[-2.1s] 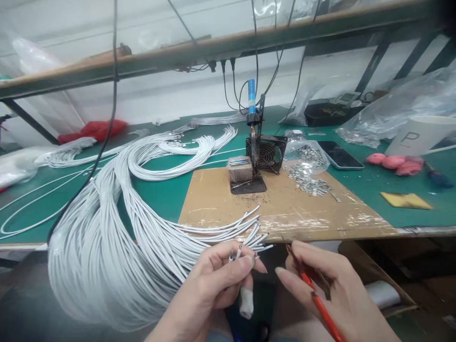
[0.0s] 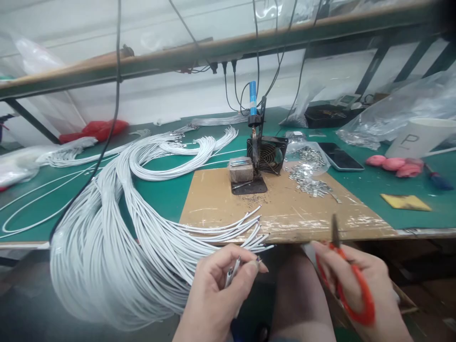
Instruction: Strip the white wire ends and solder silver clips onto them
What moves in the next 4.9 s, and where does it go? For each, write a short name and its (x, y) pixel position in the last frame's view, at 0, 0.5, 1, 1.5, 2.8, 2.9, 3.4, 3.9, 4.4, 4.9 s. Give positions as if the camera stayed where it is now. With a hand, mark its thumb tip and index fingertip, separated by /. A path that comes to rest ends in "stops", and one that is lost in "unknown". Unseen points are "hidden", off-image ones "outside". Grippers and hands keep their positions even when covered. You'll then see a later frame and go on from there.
red-handled scissors: hidden (297, 292) (294, 292) hidden (293, 296) (293, 296) (291, 295) (316, 267) (315, 264) (303, 273)
small handful of white wires: (234, 271) (238, 267) (237, 268) (227, 284) (237, 278) (237, 278) (235, 278) (237, 265) (236, 261) (237, 274)
left hand: (263, 254)/(262, 273) (263, 253)/(262, 272) (265, 255)/(262, 269) (257, 262)/(259, 278) (258, 264)/(268, 281) (256, 263)/(267, 281) (261, 262)/(269, 279) (259, 254)/(270, 270) (254, 252)/(249, 263) (266, 262)/(259, 287)

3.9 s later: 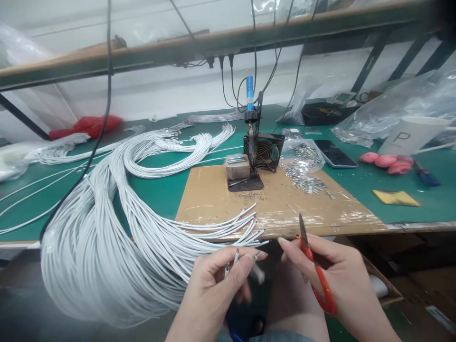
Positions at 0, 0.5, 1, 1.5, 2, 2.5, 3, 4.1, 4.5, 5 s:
red-handled scissors: (311, 261) (310, 259) (298, 268) (288, 267) (308, 272) (293, 289) (291, 288) (344, 264) (319, 262) (276, 268)
small handful of white wires: (234, 261) (232, 257) (233, 269) (233, 273) (227, 271) (227, 274) (226, 273) (236, 246) (231, 244) (229, 259)
left hand: (255, 250)/(266, 265) (250, 248)/(245, 259) (262, 257)/(255, 282) (265, 260)/(254, 281) (258, 251)/(261, 264) (261, 256)/(259, 266) (258, 254)/(257, 267) (243, 249)/(241, 255) (239, 242)/(236, 251) (252, 259)/(235, 275)
right hand: (281, 242)/(291, 265) (276, 244)/(275, 244) (262, 252)/(274, 270) (258, 247)/(278, 280) (272, 252)/(291, 275) (275, 283)/(303, 296) (284, 287)/(312, 298) (307, 243)/(318, 266) (282, 250)/(283, 249) (244, 255)/(241, 263)

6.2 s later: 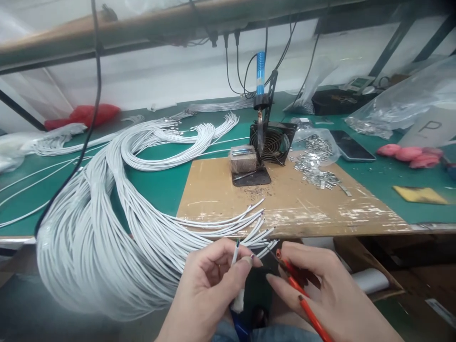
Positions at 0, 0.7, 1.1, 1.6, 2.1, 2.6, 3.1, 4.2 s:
red-handled scissors: (296, 287) (293, 290) (291, 290) (285, 286) (284, 286) (284, 286) (361, 252) (307, 282)
small handful of white wires: (235, 256) (237, 263) (237, 264) (231, 255) (232, 254) (233, 253) (209, 271) (238, 249)
left hand: (259, 257)/(258, 268) (262, 264)/(257, 276) (263, 265)/(257, 278) (252, 251)/(248, 265) (252, 251)/(247, 264) (256, 252)/(248, 265) (238, 256)/(239, 273) (244, 248)/(249, 257)
right hand: (269, 273)/(300, 292) (287, 291)/(311, 294) (285, 282)/(314, 295) (280, 285)/(305, 295) (280, 281)/(307, 295) (277, 269)/(293, 293) (321, 230)/(339, 271) (276, 260)/(313, 285)

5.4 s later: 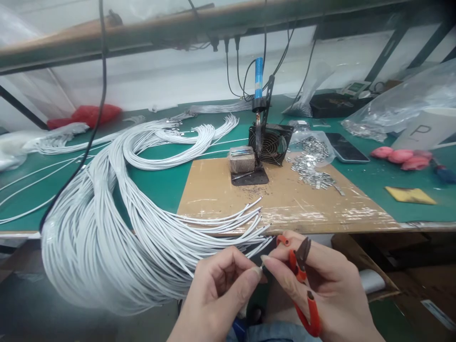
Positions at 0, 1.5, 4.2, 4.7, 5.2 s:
red-handled scissors: (303, 280) (290, 294) hidden hidden hidden
large bundle of white wires: (147, 219) (147, 219) (140, 225) (119, 216) (97, 215)
small handful of white wires: (256, 269) (246, 262) hidden hidden hidden
left hand: (267, 266)/(256, 290) (265, 263)/(256, 271) (155, 225)/(161, 213) (143, 212)/(142, 203) (127, 196)/(127, 188)
right hand: (268, 249)/(278, 271) (263, 285)/(303, 303) unknown

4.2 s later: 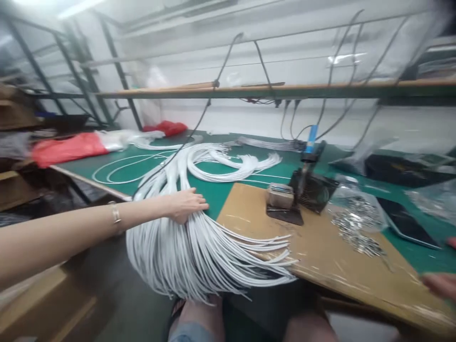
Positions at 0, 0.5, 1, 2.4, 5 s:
large bundle of white wires: (194, 217) (188, 204) (192, 198) (224, 204) (217, 195)
left hand: (198, 221)/(204, 214) (196, 208)/(196, 201) (194, 192)/(193, 187) (279, 247)/(268, 223) (260, 229)/(263, 204)

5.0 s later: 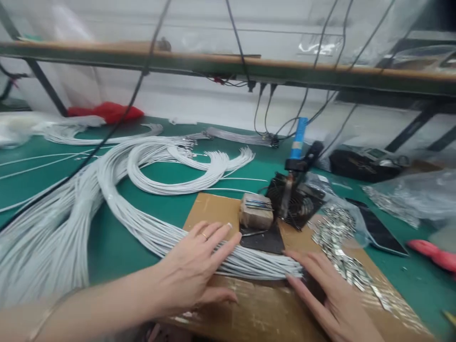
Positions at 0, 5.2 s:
large bundle of white wires: (160, 237) (132, 228)

